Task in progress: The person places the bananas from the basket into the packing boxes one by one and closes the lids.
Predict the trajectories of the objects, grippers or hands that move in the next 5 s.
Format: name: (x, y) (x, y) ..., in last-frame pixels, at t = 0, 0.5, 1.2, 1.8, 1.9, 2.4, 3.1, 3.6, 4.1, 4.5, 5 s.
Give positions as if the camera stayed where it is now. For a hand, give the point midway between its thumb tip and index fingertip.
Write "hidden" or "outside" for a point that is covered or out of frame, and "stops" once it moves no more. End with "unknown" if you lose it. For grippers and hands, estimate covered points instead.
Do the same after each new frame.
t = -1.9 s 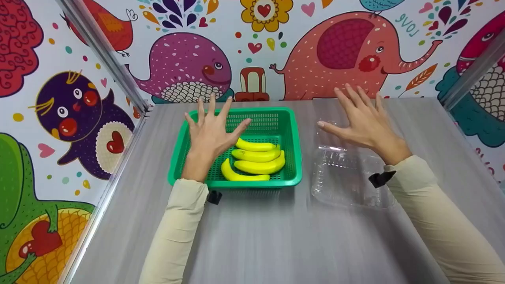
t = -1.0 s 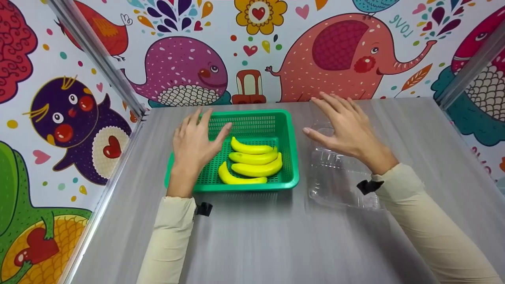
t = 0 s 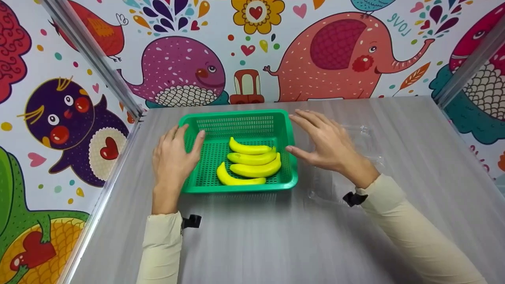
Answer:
thick yellow banana: (256, 170) (256, 170) (256, 170) (256, 170) (256, 170) (256, 170) (251, 170) (251, 171) (250, 169) (247, 167) (246, 159)
left hand: (194, 132) (185, 141) (180, 146) (175, 152) stops
right hand: (289, 137) (279, 147) (270, 159) (262, 166) (260, 168) (252, 174) (254, 178) (260, 172) (261, 171) (258, 171) (256, 165)

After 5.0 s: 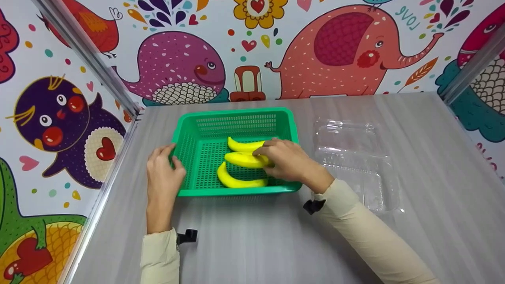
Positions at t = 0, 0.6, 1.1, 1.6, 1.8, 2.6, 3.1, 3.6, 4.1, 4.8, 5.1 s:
thick yellow banana: (249, 160) (254, 157) (268, 149) (290, 147) (299, 147) (333, 156) (341, 164) (345, 170) (343, 177) stops
right hand: (259, 166) (265, 163) (280, 157) (303, 156) (311, 156) (342, 165) (349, 174) (354, 179) (354, 186) stops

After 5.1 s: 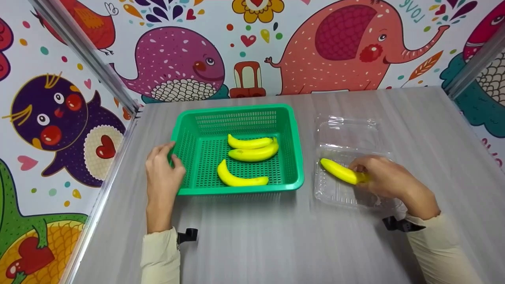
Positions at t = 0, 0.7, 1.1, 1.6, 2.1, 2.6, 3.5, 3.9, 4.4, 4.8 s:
right hand: (353, 183) (351, 179) (345, 172) (334, 167) (317, 170) (295, 167) (262, 169) (253, 170) (241, 170) (236, 170)

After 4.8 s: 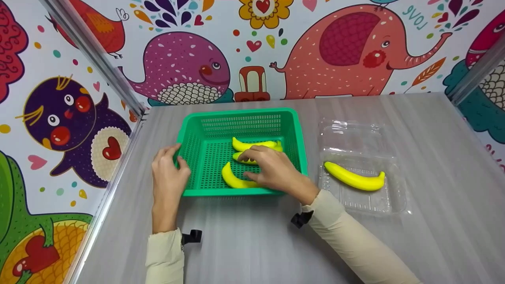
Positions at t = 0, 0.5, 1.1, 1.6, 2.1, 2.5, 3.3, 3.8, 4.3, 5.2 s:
curved yellow banana: (240, 184) (240, 184) (240, 184) (240, 183) (242, 182) (239, 179) (235, 170) (240, 167) (242, 164) (261, 155)
right hand: (240, 173) (241, 178) (247, 188) (250, 189) (249, 188) (247, 184) (245, 174) (248, 172) (251, 170) (271, 163)

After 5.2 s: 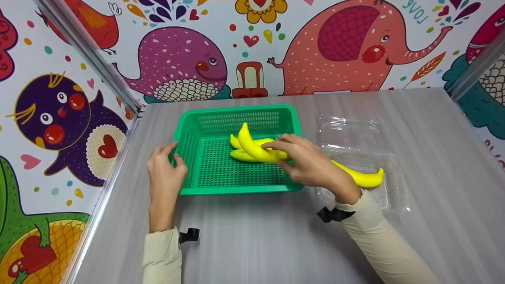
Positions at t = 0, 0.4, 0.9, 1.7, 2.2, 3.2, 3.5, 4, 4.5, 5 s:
curved yellow banana: (259, 153) (272, 151) (299, 150) (317, 156) (325, 160) (340, 170) (344, 171) (348, 172) (349, 173) (341, 170)
right hand: (268, 160) (280, 158) (306, 159) (322, 165) (332, 167) (347, 177) (351, 178) (357, 178) (357, 176) (349, 170)

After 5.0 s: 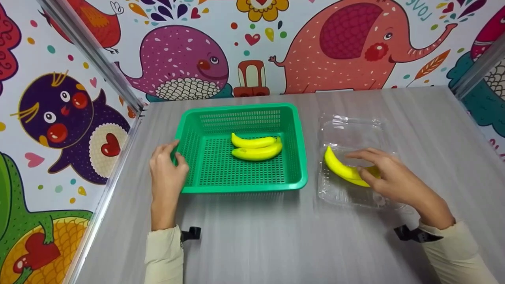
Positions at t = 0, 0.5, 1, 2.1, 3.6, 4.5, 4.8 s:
right hand: (351, 169) (340, 162) (327, 157) (300, 160) (272, 155) (259, 151) (259, 151)

